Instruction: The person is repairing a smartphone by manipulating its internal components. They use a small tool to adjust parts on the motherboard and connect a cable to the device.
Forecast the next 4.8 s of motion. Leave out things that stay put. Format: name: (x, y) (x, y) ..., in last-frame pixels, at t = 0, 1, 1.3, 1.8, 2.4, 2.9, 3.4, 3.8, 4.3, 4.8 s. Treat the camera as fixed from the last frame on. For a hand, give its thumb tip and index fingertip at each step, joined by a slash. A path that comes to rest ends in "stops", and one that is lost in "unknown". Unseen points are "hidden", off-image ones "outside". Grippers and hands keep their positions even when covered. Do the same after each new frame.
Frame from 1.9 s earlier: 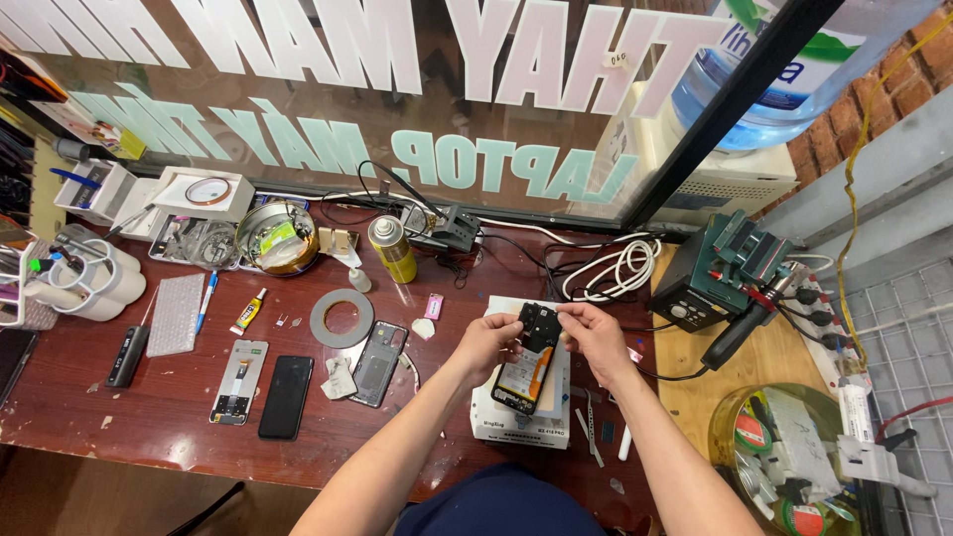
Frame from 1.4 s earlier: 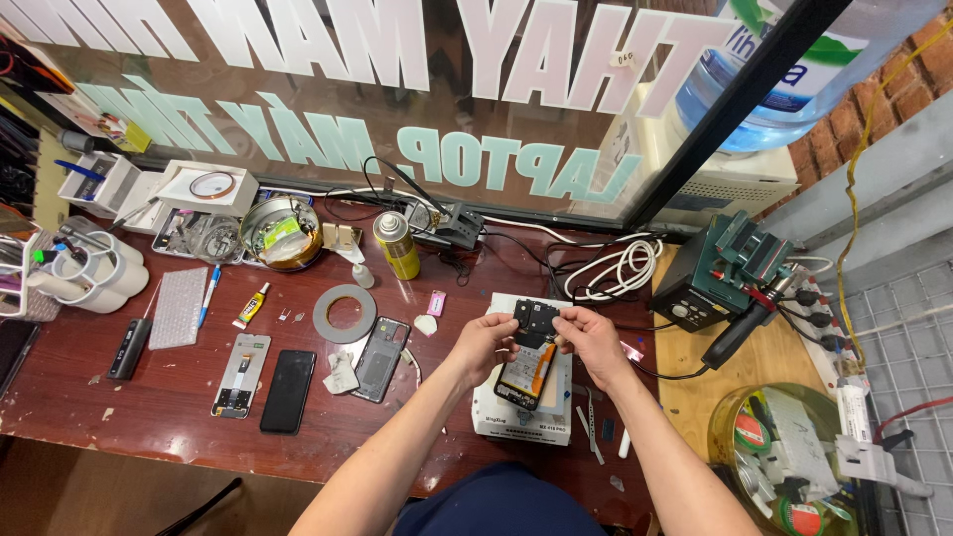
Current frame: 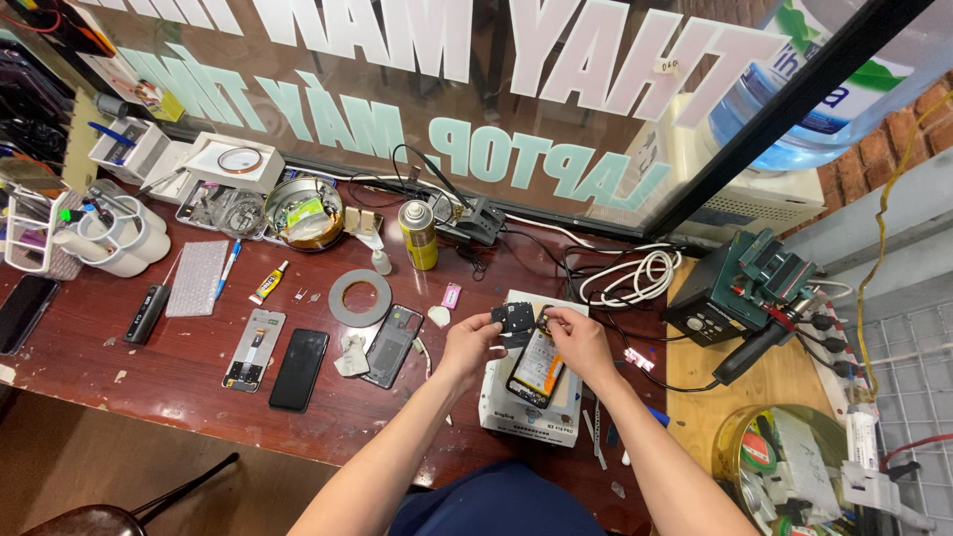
black plastic motherboard cover: (514, 322) (554, 327) (552, 328) (543, 322) (496, 297) (504, 299) (502, 301) (502, 303) (506, 312) (512, 318)
left hand: (498, 325)/(506, 319) (533, 319)/(534, 316) (532, 321)/(533, 315) (530, 310)/(529, 301) (478, 292)/(479, 282) (484, 295)/(482, 287) (483, 298)/(481, 291) (483, 299)/(485, 292) (487, 307)/(490, 302) (494, 313)/(497, 304)
right hand: (551, 323)/(548, 312) (569, 332)/(574, 326) (567, 333)/(577, 326) (559, 326)/(563, 317) (539, 328)/(538, 310) (540, 335)/(536, 317) (547, 328)/(544, 315) (546, 336)/(548, 326) (544, 338)/(553, 329) (551, 330)/(551, 325)

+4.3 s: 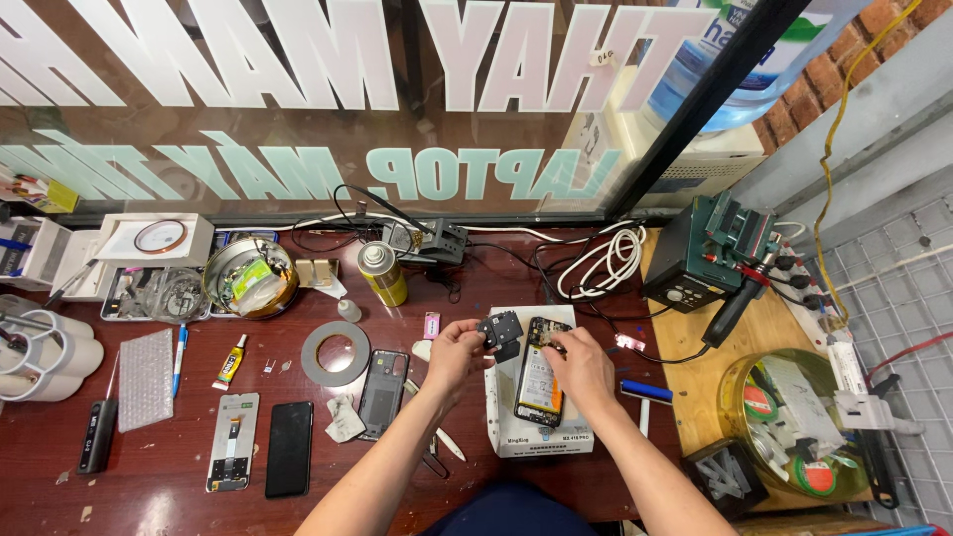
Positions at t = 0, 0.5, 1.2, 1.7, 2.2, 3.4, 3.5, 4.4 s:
black plastic motherboard cover: (502, 333) (510, 340) (537, 352) (549, 359) (557, 369) (563, 379) stops
left hand: (481, 333)/(482, 327) (491, 340)/(492, 329) (521, 349)/(516, 327) (538, 357)/(535, 333) (546, 358)/(545, 341) (550, 358)/(548, 343) stops
right hand: (547, 351)/(554, 339) (556, 346)/(554, 340) (561, 364)/(554, 350) (571, 367)/(565, 354) (576, 370)/(568, 360) (579, 379)/(567, 364) (580, 378)/(569, 361) (580, 371)/(572, 353)

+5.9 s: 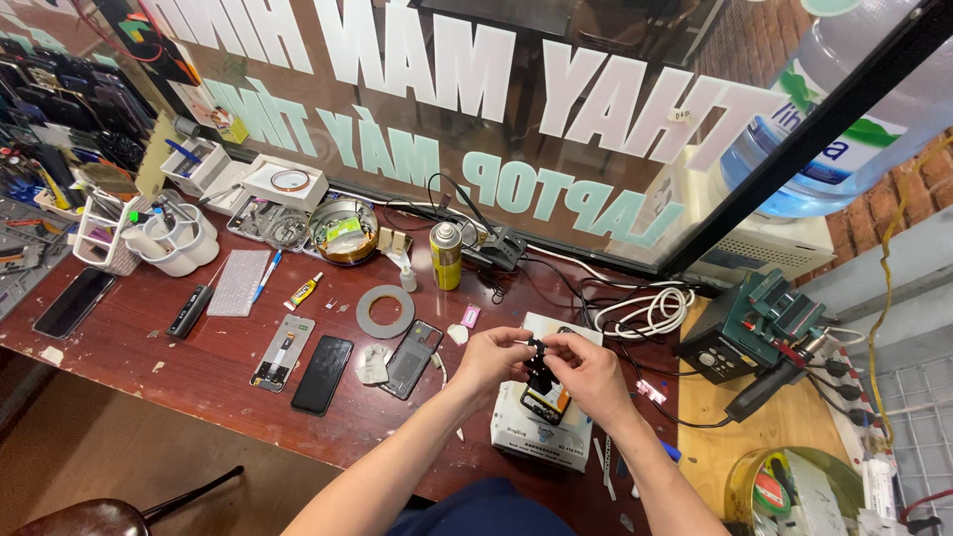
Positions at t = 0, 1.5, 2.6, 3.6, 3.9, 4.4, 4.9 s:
black plastic motherboard cover: (539, 365) (537, 357) (546, 356) (550, 350) stops
right hand: (548, 359)/(544, 342) (551, 360)/(550, 343) (561, 357)/(559, 352) stops

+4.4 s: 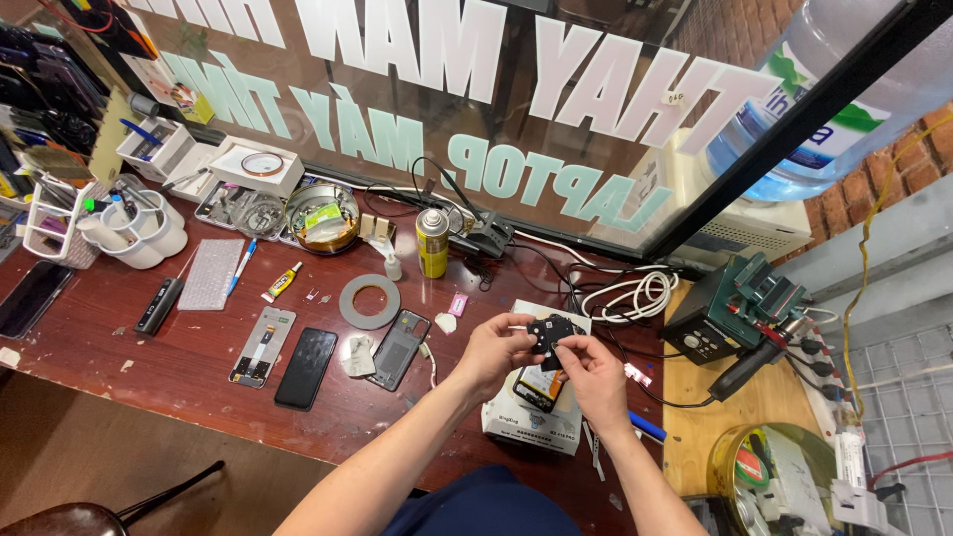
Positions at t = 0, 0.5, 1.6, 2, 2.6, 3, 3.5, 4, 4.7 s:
right hand: (559, 351)/(558, 344) (560, 351)/(560, 344) (558, 355)/(564, 350) (555, 353)/(564, 355) (552, 359)/(569, 327) (568, 355)/(567, 330) (553, 366)/(544, 355) (571, 352)/(566, 323) (554, 360)/(555, 334)

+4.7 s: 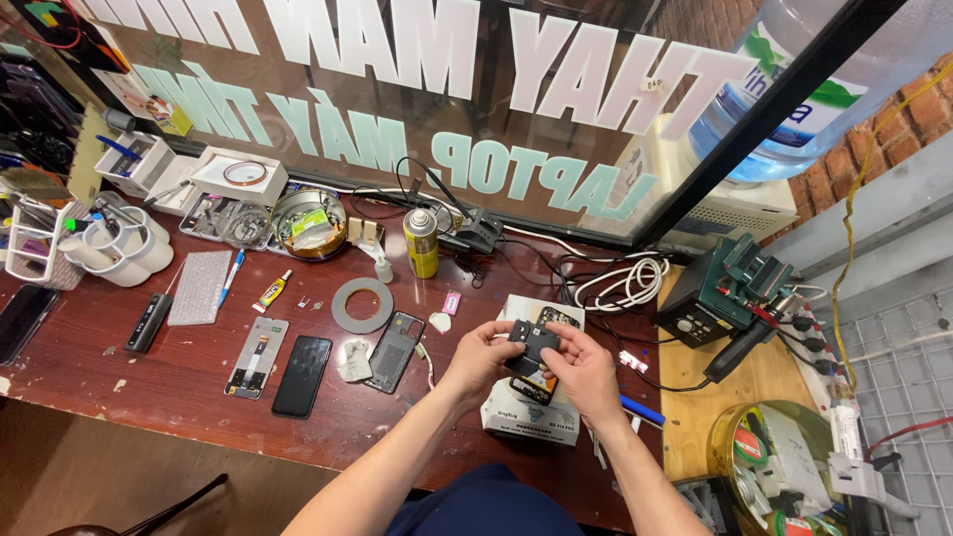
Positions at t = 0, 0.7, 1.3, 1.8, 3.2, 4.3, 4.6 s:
right hand: (545, 352)/(545, 326) (541, 353)/(534, 329) (538, 357)/(528, 336) (544, 348)/(543, 341) (547, 349)/(547, 322) (552, 360)/(548, 339) (558, 356)/(548, 336)

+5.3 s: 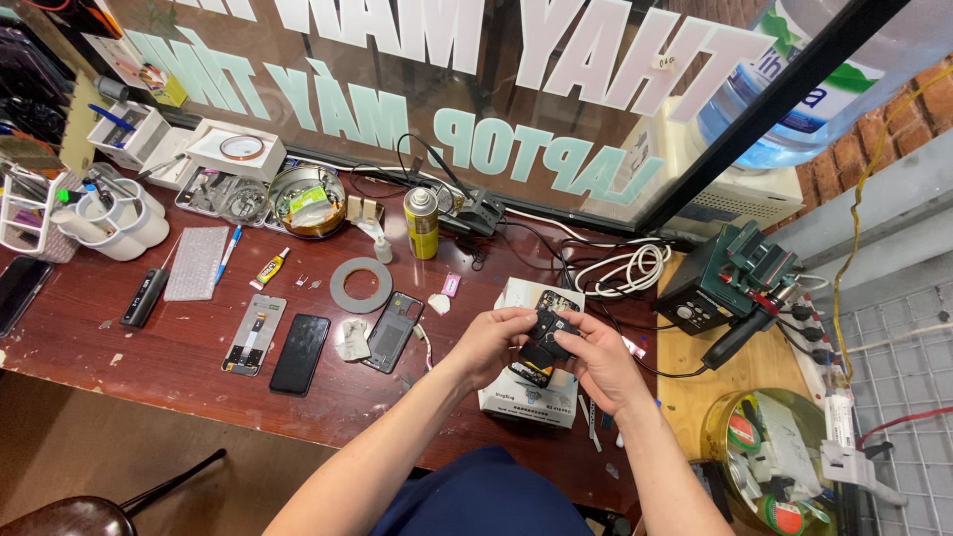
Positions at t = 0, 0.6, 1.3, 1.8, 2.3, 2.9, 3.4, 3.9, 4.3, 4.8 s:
black plastic motherboard cover: (546, 337) (540, 330) (540, 327) (538, 325) (525, 331) (502, 353) (501, 356) (518, 342) (543, 333) (553, 327)
left hand: (530, 318)/(540, 321) (523, 311)/(534, 313) (520, 311)/(532, 315) (519, 310)/(534, 314) (517, 322)/(522, 320) (493, 345)/(495, 344) (493, 350)/(491, 349) (507, 336)/(503, 337) (528, 331)/(527, 331) (555, 333)/(558, 322)
right hand: (562, 333)/(553, 317) (550, 341)/(548, 323) (549, 334)/(548, 327) (550, 330)/(548, 322) (534, 341)/(533, 335) (503, 363)/(511, 359) (505, 368)/(506, 365) (523, 361)/(531, 341) (551, 350)/(554, 330) (557, 333)/(551, 330)

